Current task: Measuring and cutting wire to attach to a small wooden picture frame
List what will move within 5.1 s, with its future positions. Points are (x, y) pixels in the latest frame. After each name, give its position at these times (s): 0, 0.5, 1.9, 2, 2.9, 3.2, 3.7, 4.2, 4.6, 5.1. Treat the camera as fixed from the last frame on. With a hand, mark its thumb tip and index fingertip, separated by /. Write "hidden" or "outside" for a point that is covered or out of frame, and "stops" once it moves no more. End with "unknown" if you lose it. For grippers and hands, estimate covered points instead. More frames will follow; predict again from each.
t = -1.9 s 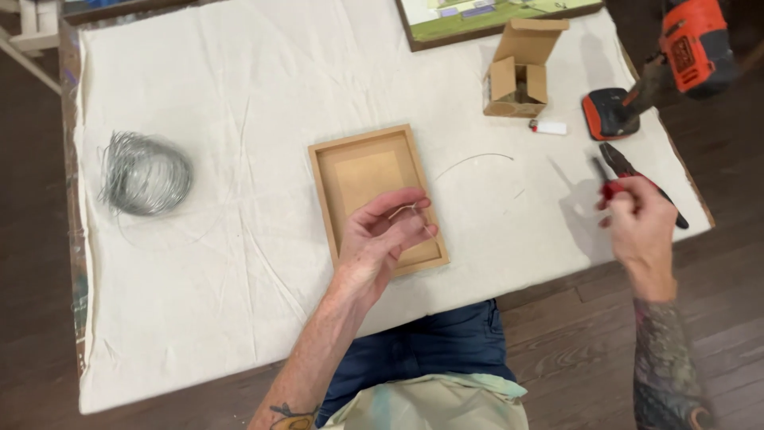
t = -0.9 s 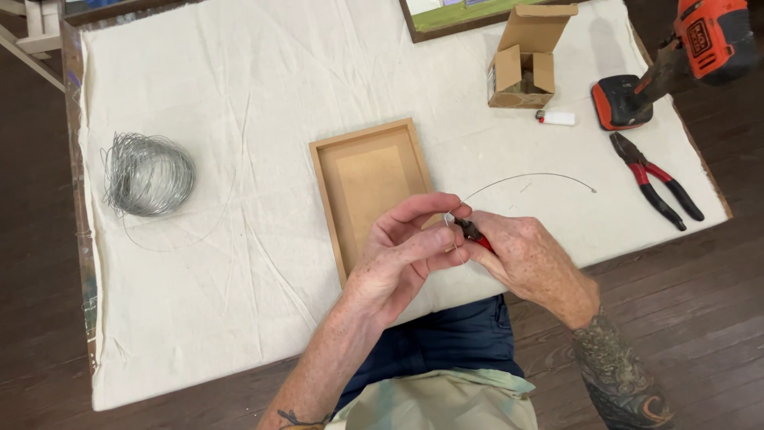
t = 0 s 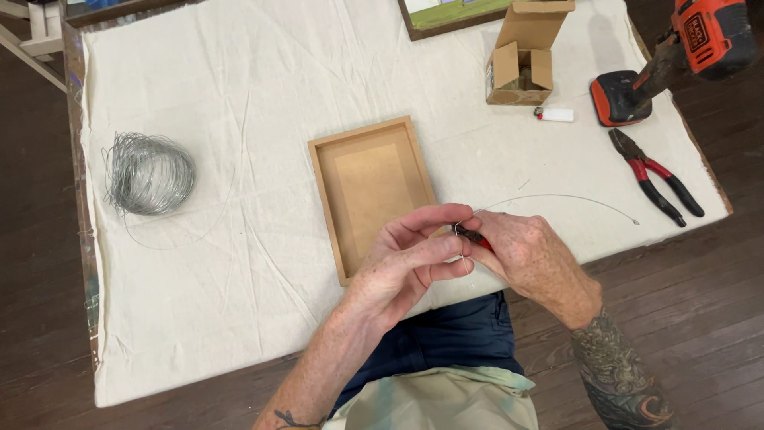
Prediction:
cut length of thin wire: (537, 196) (540, 200) (472, 203) (470, 205) (469, 213) (468, 211) (470, 210) (469, 210) stops
left hand: (455, 247)/(469, 217) (394, 281)/(385, 245) (203, 414)/(177, 410) (213, 408)/(189, 407) (219, 392)/(192, 401) (198, 405)/(190, 400) (205, 398)/(189, 392) (203, 400)/(187, 388) (226, 387)/(197, 395) (228, 387)/(196, 391)
right hand: (460, 248)/(468, 228) (460, 248)/(462, 234) (457, 234)/(457, 238) (455, 233)/(453, 242) (450, 247)/(452, 260) (450, 246)/(452, 260) (450, 243)/(452, 256) (450, 244)/(451, 253) (451, 245)/(454, 257) (446, 248)/(448, 260)

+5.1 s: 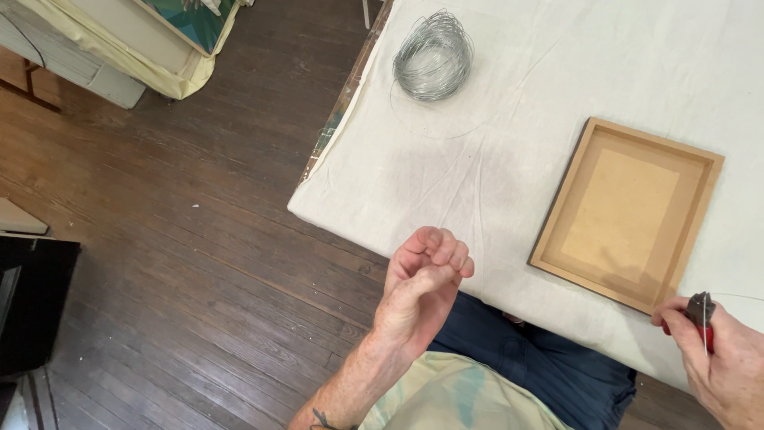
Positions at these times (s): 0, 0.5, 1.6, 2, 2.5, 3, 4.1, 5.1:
small red-handled wire cutters: (701, 319) (650, 319) (709, 299) (708, 298) (711, 296) (651, 249) (698, 282) (704, 286)
cut length of thin wire: (734, 295) outside outside outside outside outside outside outside
left hand: (455, 271)/(434, 256) (663, 320)/(681, 270) (719, 313)/(694, 344) (732, 310)/(707, 346) (717, 310)/(695, 340) (658, 259)/(650, 287) (730, 290)/(703, 326) (728, 295)/(714, 332)
right hand: (673, 308)/(660, 319) (605, 302)/(610, 298) outside outside outside outside outside outside

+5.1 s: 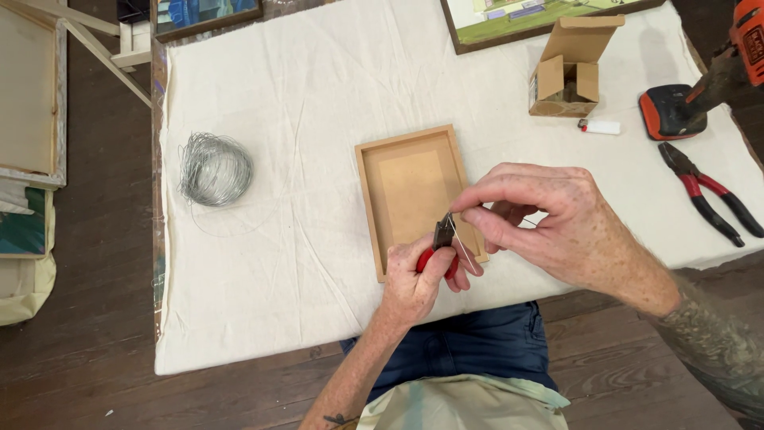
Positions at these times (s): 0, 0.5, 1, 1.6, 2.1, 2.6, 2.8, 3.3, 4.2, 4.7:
small red-handled wire cutters: (441, 245) (442, 246) (443, 246) (444, 246) (441, 245) (441, 259) (455, 275) (454, 277) (454, 268) (457, 275)
cut length of thin wire: (530, 221) (531, 223) (531, 226) (533, 225) (468, 229) (480, 234) (603, 291) (563, 259) (552, 251) (539, 259)
left hand: (451, 244)/(469, 270) (455, 245)/(472, 266) (454, 245)/(475, 264) (455, 248)/(462, 278) (449, 248)/(454, 275) (456, 262)/(457, 281) (472, 280)/(472, 283) (474, 283)/(474, 280) (478, 272)/(478, 288) (473, 281)/(469, 299)
right hand: (470, 212)/(454, 209) (471, 214)/(456, 209) (474, 213)/(457, 211) (476, 214)/(460, 212) (473, 243)/(483, 234) (506, 232)/(490, 219) (490, 224)/(475, 230) (493, 276)/(482, 267) (494, 269)/(482, 255) (501, 233)/(500, 208)

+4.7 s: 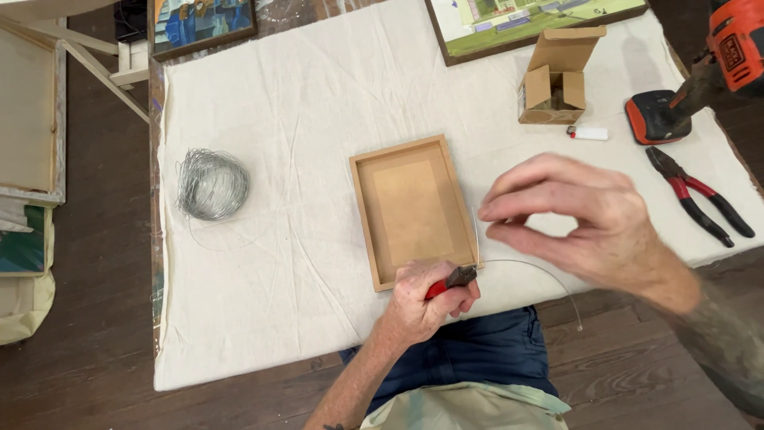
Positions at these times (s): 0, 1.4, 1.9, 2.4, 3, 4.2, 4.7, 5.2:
small red-handled wire cutters: (450, 282) (450, 266) (450, 262) (444, 252) (464, 254) (462, 270) stops
cut length of thin wire: (529, 264) (478, 246) (575, 292) (548, 244) (492, 230) (489, 245) (534, 254) (499, 245)
left hand: (466, 287)/(462, 305) (465, 269)/(468, 283) (461, 269)/(451, 281) (454, 256)/(452, 281) (471, 262)/(475, 286) (471, 273)/(477, 295) (476, 280)/(477, 294) (471, 273)/(475, 293)
right hand: (488, 240)/(486, 216) (487, 250)/(476, 226) (493, 251)/(496, 273) (491, 267)/(473, 214) (505, 253)/(494, 242) (515, 251)/(503, 234) (510, 257)/(501, 250) (497, 261)/(508, 227)

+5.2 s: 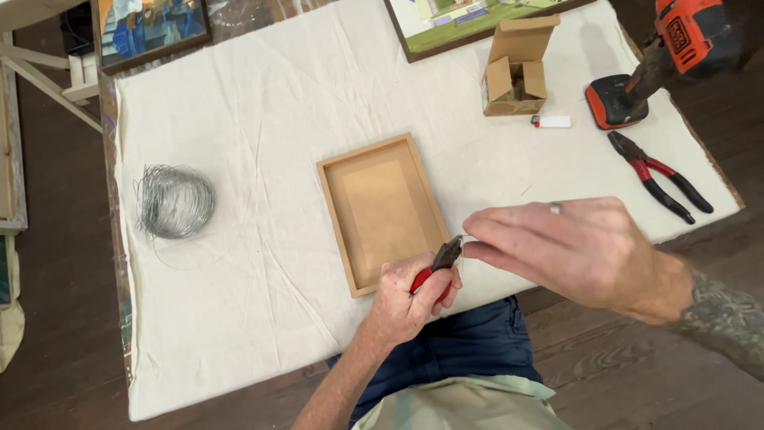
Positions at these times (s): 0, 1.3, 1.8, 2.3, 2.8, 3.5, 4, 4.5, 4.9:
small red-handled wire cutters: (438, 265) (449, 268) (447, 263) (451, 256) (446, 253) (452, 257) stops
cut length of thin wire: (469, 240) (478, 243) (536, 239) (608, 287) (472, 220) (532, 232) (601, 287) (483, 224) (534, 245)
right hand: (468, 257)/(473, 223) (482, 250)/(479, 231) (477, 268)/(473, 237) (479, 223)/(481, 242) (478, 225)/(476, 204) (485, 258)/(476, 250) (487, 229)/(489, 243) (494, 235)/(486, 214) (489, 238)/(485, 232)

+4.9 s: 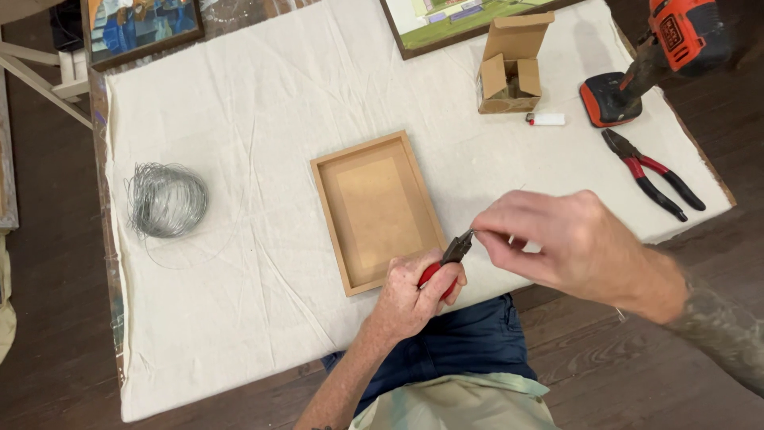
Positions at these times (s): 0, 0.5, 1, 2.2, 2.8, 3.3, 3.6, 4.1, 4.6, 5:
small red-handled wire cutters: (448, 259) (456, 248) (464, 240) (468, 221) (471, 234) (473, 231) (466, 227) (504, 214) (503, 213) (522, 241)
cut length of thin wire: (525, 244) (550, 222) (498, 159) (459, 144) (459, 144) (466, 165) (450, 154) (436, 144) (464, 220) (486, 237)
left hand: (452, 267)/(457, 288) (434, 241)/(484, 284) (433, 205)/(431, 190) (455, 215)/(447, 194) (456, 226)/(455, 198) (459, 226)/(451, 191) (456, 223)/(454, 195) (446, 200)/(450, 190) (452, 231)/(453, 220) (469, 261)/(470, 252)
right hand: (481, 237)/(476, 230) (438, 262)/(408, 244) (454, 249)/(466, 271) (456, 226)/(469, 239) (455, 235)/(467, 253) (451, 229)/(464, 242) (447, 226)/(473, 251) (471, 233)/(472, 212) (470, 221)/(474, 214) (490, 253)/(492, 248)

